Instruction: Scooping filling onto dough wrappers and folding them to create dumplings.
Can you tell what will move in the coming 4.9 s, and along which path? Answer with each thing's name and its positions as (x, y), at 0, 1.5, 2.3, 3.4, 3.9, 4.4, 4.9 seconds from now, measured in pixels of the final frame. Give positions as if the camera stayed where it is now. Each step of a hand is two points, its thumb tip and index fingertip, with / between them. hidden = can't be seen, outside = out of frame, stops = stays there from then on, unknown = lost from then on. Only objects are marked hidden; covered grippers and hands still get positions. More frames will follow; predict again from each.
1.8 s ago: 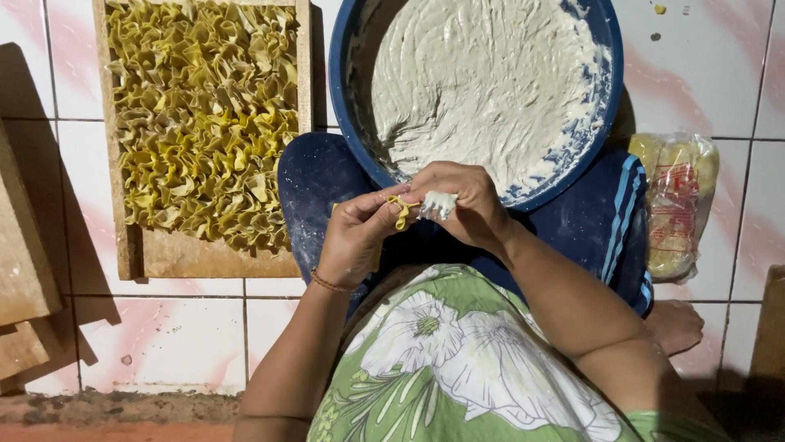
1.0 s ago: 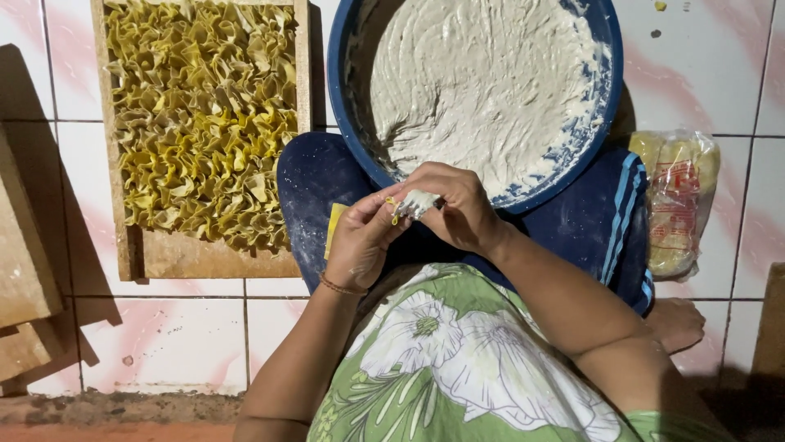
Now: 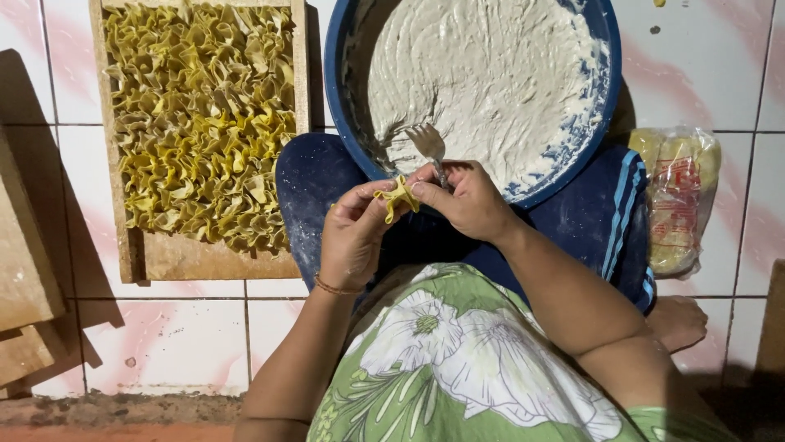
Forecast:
metal fork: (437, 161) (427, 191) (413, 175) (419, 159) (422, 155) (427, 148) (426, 150)
yellow folded dumpling: (396, 198) (377, 187) (388, 199) (396, 199) (346, 198) (224, 251) (222, 245)
left hand: (389, 195)/(390, 183) (371, 189)/(368, 172) (384, 199)/(380, 191) (390, 206)/(410, 194) (341, 203)/(346, 196) (233, 250)/(228, 248) (226, 247)/(223, 248)
right hand: (407, 185)/(407, 184) (408, 201)/(407, 176) (404, 195)/(398, 191) (404, 184)/(398, 179) (408, 181)/(399, 162) stops

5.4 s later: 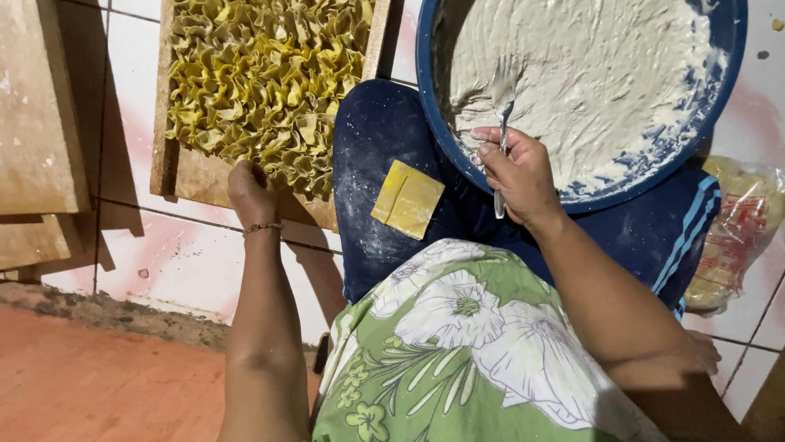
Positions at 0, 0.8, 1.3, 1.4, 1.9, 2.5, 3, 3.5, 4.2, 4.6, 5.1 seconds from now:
metal fork: (503, 126) (527, 107) (528, 107) (518, 113) (488, 135) (458, 160) (444, 173) (438, 164) (500, 114) (484, 124) (477, 136)
yellow dough wrapper: (407, 199) (407, 193) (409, 191) (405, 184) (375, 165) (409, 175) (397, 176) (349, 150) (373, 154) stops
left hand: (264, 176)/(258, 176) (422, 225)/(421, 221) (398, 203)/(400, 206) (385, 191)/(392, 194) (344, 161)/(357, 142) (386, 176)/(389, 162) (358, 183)/(361, 172) (312, 146)/(338, 132) (339, 148)/(361, 139) (344, 153)/(363, 146) (341, 147)/(361, 139)
right hand: (481, 151)/(475, 134) (507, 135)/(506, 115) (534, 129)/(532, 118) (524, 139)/(519, 125) (483, 152)/(486, 145) (438, 188)/(443, 179) (431, 206)/(444, 196) (444, 193)/(436, 166) (521, 131)/(504, 121) (505, 139)/(487, 129) (491, 149)/(479, 138)

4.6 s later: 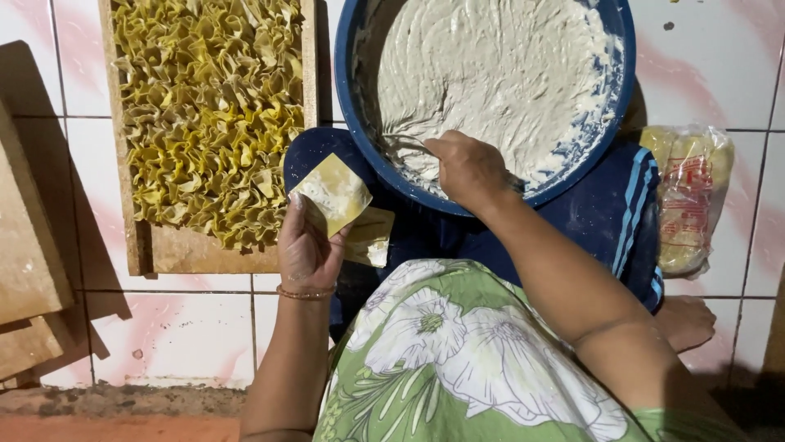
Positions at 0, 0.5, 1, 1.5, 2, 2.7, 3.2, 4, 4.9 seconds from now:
metal fork: (422, 145) (420, 156) (414, 145) (393, 171) (394, 174) (390, 178) (396, 176) (410, 189) (413, 194)
yellow dough wrapper: (331, 193) (327, 192) (330, 185) (353, 172) (337, 173) (343, 172) (325, 173) (374, 187) (391, 215)
left hand: (296, 200)/(314, 189) (290, 195)/(310, 184) (298, 186)/(315, 177) (318, 180)/(335, 176) (303, 177)/(320, 169) (306, 181)/(325, 171) (282, 186)/(307, 177) (337, 168)/(382, 164) (367, 193)/(398, 206)
right hand: (443, 155)/(426, 148) (436, 166)/(423, 158) (435, 164)/(426, 150) (414, 182)/(400, 171) (417, 179)/(401, 172) (410, 185)/(400, 176) (418, 183)/(407, 176) (400, 190)/(401, 185) (410, 198)/(401, 196)

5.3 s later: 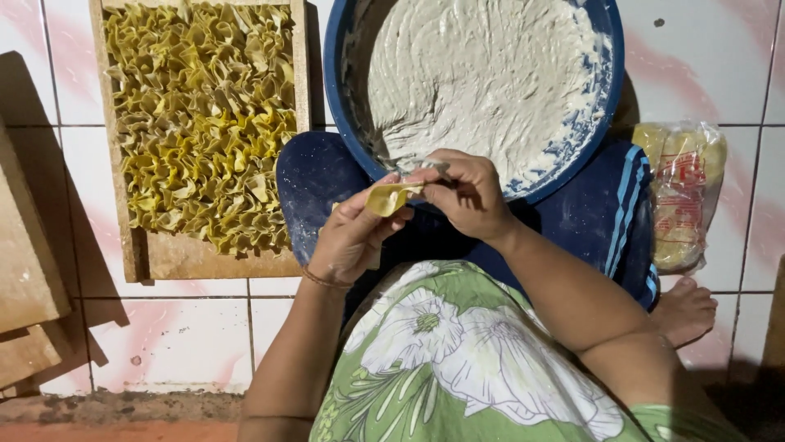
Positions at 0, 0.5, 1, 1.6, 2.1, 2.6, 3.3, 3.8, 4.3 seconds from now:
metal fork: (433, 173) (428, 195) (423, 193) (422, 181) (429, 161) (421, 168) (425, 168) (433, 156) (428, 156)
yellow dough wrapper: (388, 199) (395, 209) (394, 209) (384, 202) (389, 202) (398, 203) (404, 184) (368, 191) (272, 225)
left hand: (383, 203)/(391, 178) (395, 206)/(396, 191) (393, 201)/(395, 192) (378, 202)/(382, 194) (378, 205)/(380, 196) (396, 199)/(392, 191) (414, 209)/(409, 178) (379, 200)/(354, 160) (278, 220)/(268, 214)
right hand: (416, 184)/(415, 182) (396, 198)/(396, 184) (396, 200)/(397, 189) (398, 187)/(417, 193) (410, 187)/(409, 189) (408, 181)/(404, 186) (422, 182)/(411, 176) (422, 164)/(414, 167) (413, 177)/(406, 163)

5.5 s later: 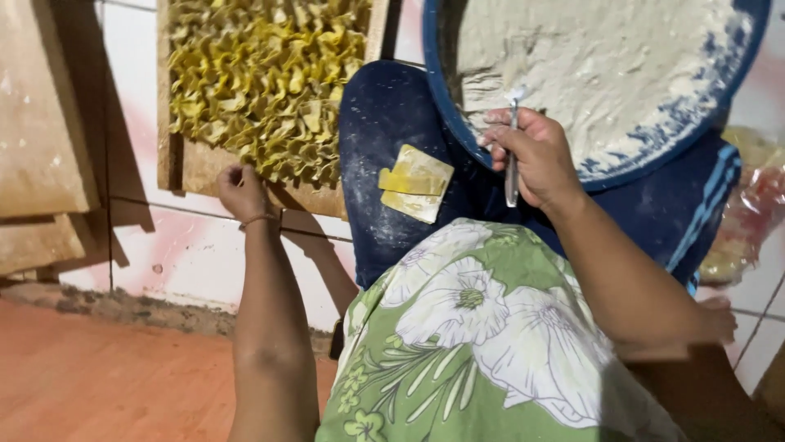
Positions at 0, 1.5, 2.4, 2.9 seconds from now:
metal fork: (513, 120) (574, 145) (589, 160) (585, 159)
yellow dough wrapper: (417, 183) (417, 158) (433, 143) (427, 145)
left hand: (251, 168)/(245, 167) (380, 144)/(384, 143) (400, 132)/(418, 143) (395, 135)/(411, 133)
right hand: (494, 132)/(487, 118) (586, 160)/(578, 153) (598, 153)/(604, 177) (597, 157)/(584, 156)

